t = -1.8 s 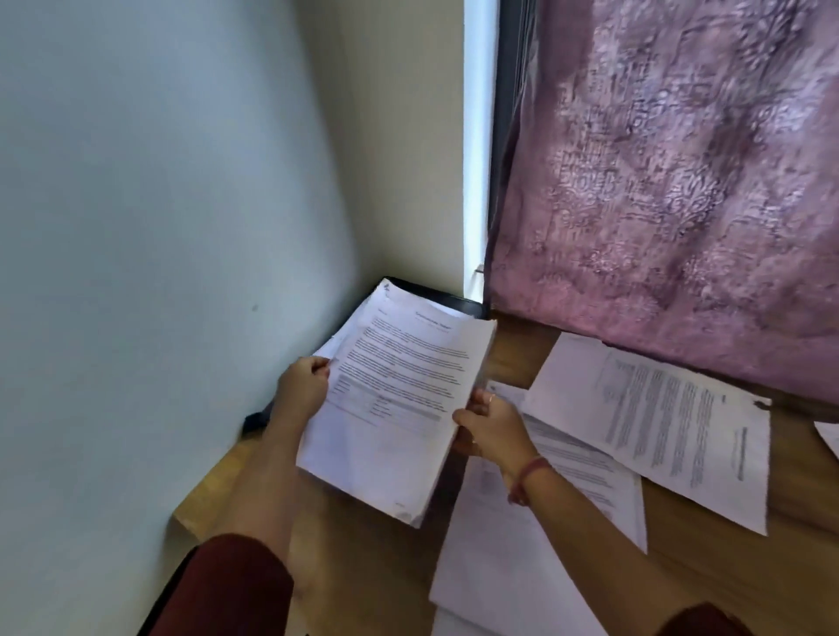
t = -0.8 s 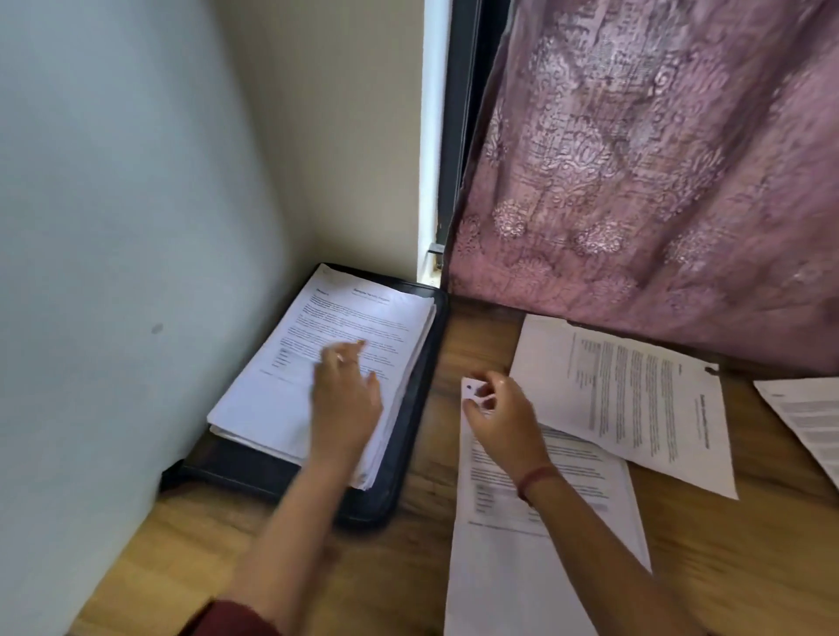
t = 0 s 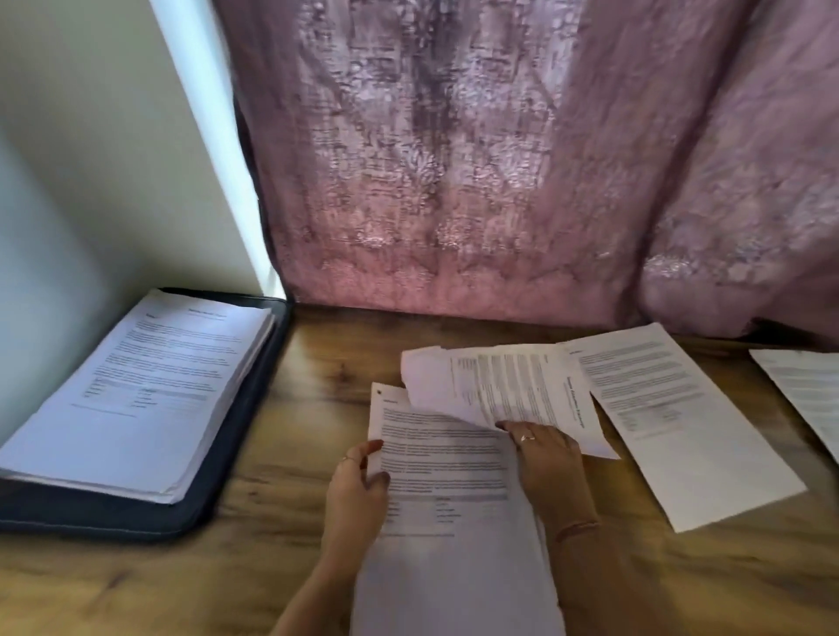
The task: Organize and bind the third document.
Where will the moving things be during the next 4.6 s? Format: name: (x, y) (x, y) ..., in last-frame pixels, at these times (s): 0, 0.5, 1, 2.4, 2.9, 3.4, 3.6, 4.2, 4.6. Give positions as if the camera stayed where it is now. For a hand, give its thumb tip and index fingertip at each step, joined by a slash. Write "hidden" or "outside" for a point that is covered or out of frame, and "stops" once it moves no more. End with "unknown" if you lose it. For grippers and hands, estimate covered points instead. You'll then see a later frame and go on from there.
transcript title sheet: (511, 391) (587, 524) hidden (631, 528) (651, 545) (650, 539) (681, 525) (751, 528) (714, 502)
printed sheet, section 5: (452, 518) (462, 503) (507, 521) (512, 483) stops
left hand: (380, 474)/(380, 443) (433, 452)/(432, 438) (510, 466)/(498, 441) (572, 498)/(561, 452) (594, 520)/(597, 494) (569, 519)/(591, 494) (605, 515)/(635, 480) (694, 500)/(710, 480) (663, 480)/(689, 459)
right hand: (513, 445)/(503, 437) (644, 507)/(656, 506) unknown

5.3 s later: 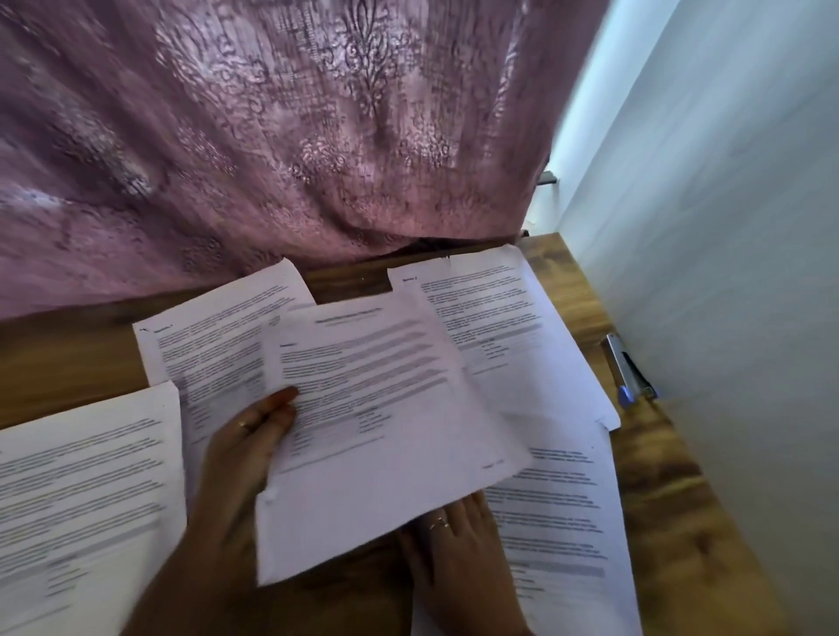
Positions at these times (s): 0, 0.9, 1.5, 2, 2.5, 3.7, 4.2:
transcript title sheet: (374, 420) (494, 349) (474, 322) (407, 279) (360, 444) (250, 502) (260, 459)
printed sheet, section 4: (551, 538) (518, 525) (481, 548) (468, 529) (465, 578) (459, 553) (459, 553)
left hand: (290, 407)/(290, 385) (433, 331)/(393, 312) (396, 306)/(402, 308) (352, 331)/(350, 324) (244, 440)/(260, 419) (146, 492)/(167, 475) (148, 454)/(165, 440)
right hand: (406, 530)/(417, 490) (382, 533)/(384, 527) (366, 581)/(336, 558) (312, 621)/(268, 583) (381, 540)/(371, 593) (305, 450)/(312, 427) (297, 375)/(309, 364)

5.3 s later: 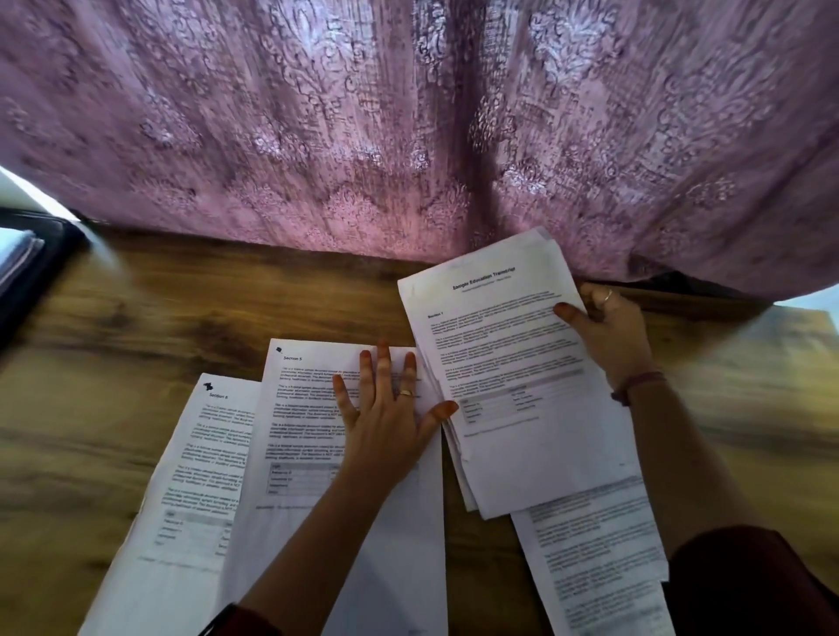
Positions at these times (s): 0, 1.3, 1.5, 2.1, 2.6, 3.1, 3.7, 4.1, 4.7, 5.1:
transcript title sheet: (524, 374) (480, 402) (529, 510) outside (651, 615) (589, 587) (392, 521) (364, 493) (342, 491) (254, 547)
printed sheet, section 5: (343, 479) (343, 479) (343, 479) (343, 479) (343, 479) (343, 479) (293, 447) (281, 403) (281, 430) hidden
left hand: (449, 406)/(407, 345) (293, 363)/(353, 381) (387, 417)/(458, 437) (614, 620)/(600, 575) (593, 603)/(543, 547) (490, 542)/(495, 522) (300, 461)/(310, 456) (288, 460)/(288, 435) (257, 423)/(246, 372) (168, 488)/(184, 447)
right hand: (555, 307)/(557, 290) (575, 363)/(576, 355) (612, 429)/(615, 428) (724, 530)/(712, 513) (702, 512)/(705, 490) (627, 477)/(627, 470) (452, 426)/(463, 421) (425, 398)/(441, 393) (406, 402)/(429, 385) (331, 461)/(369, 442)

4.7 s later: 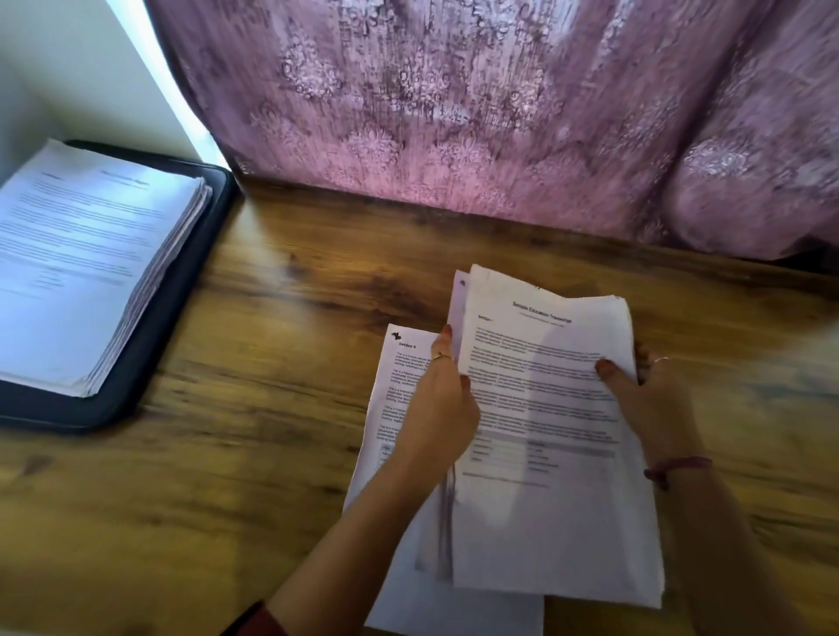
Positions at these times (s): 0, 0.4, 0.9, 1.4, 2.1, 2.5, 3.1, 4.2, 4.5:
transcript title sheet: (551, 433) (464, 479) (457, 487) (620, 417) (755, 384) (683, 409) (577, 507) (572, 516) (591, 518)
left hand: (482, 367)/(455, 322) (385, 424)/(384, 389) (404, 405)/(388, 404) (572, 365)/(537, 344) (684, 384)/(671, 343) (658, 385)/(638, 367) (522, 450)/(479, 441) (488, 379)/(479, 356) (504, 392)/(476, 345)
right hand: (598, 357)/(611, 344) (527, 407)/(549, 393) (515, 428)/(544, 416) (714, 381)/(717, 361) outside (804, 357)/(809, 347) (646, 447)/(667, 428) (643, 391)/(642, 375) (678, 439)/(667, 423)

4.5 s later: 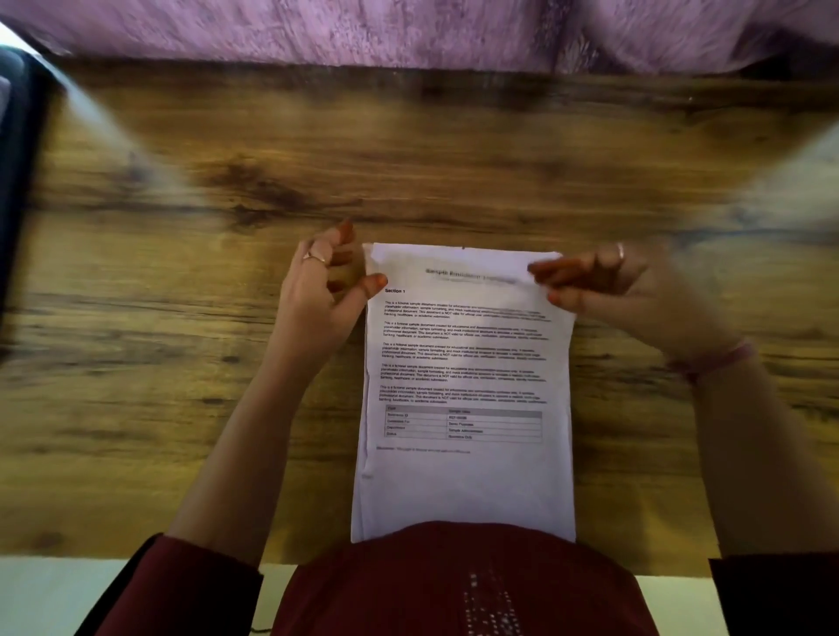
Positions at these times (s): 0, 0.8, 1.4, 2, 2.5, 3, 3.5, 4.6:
transcript title sheet: (465, 393) (475, 419) (472, 420) (480, 429) (472, 408) (481, 429) (481, 428) (480, 417)
left hand: (379, 278)/(347, 229) (380, 386)/(394, 374) (372, 372)/(382, 359) (377, 381)/(376, 375) (384, 382)/(381, 364) (378, 388)/(352, 359) (391, 386)/(384, 367) (398, 382)/(392, 369)
right hand: (552, 301)/(545, 285) (541, 262)/(544, 247) (623, 402)/(605, 388) (531, 267)/(536, 244) (552, 305)/(542, 298) (535, 269)/(545, 239) (557, 323)/(552, 312) (579, 326)/(574, 325)

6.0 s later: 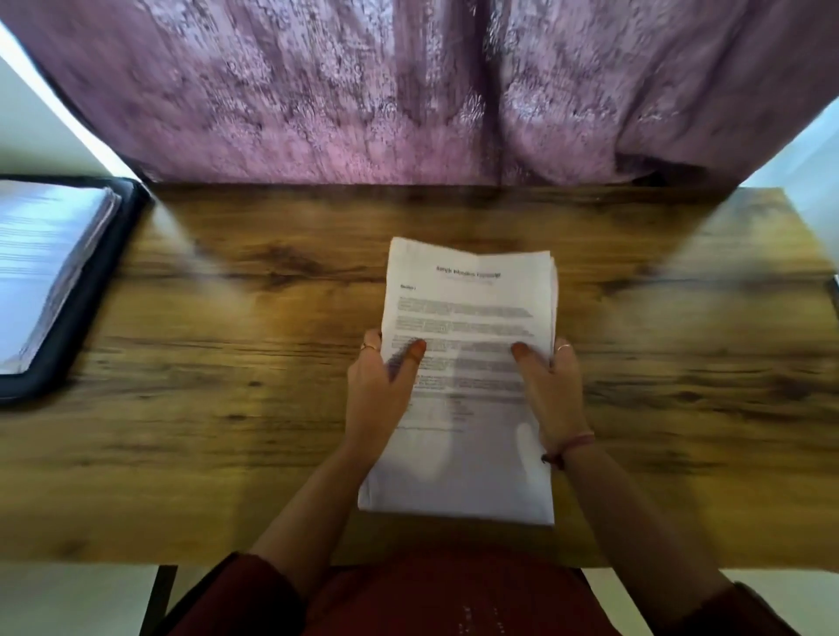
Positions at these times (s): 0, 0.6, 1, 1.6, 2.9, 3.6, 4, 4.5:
transcript title sheet: (465, 380) (469, 261) (466, 241) (522, 381) (600, 381) (473, 379) (427, 415) (428, 405)
small blue and silver stapler: (834, 291) (834, 291) (834, 291) (834, 291) outside (555, 250) (430, 245) (413, 241)
left hand: (421, 342)/(401, 336) (413, 273)/(380, 245) (424, 260)/(411, 245) (464, 309)/(466, 321) (551, 291)/(547, 300) (408, 297)/(412, 312) (365, 333)/(370, 341) (367, 326)/(369, 340)
right hand: (517, 343)/(524, 338) (548, 253)/(574, 230) (514, 241)/(537, 223) (565, 339)/(567, 341) (801, 297)/(817, 303) (530, 259)/(524, 250) (443, 239)/(440, 238) (433, 245)/(429, 241)

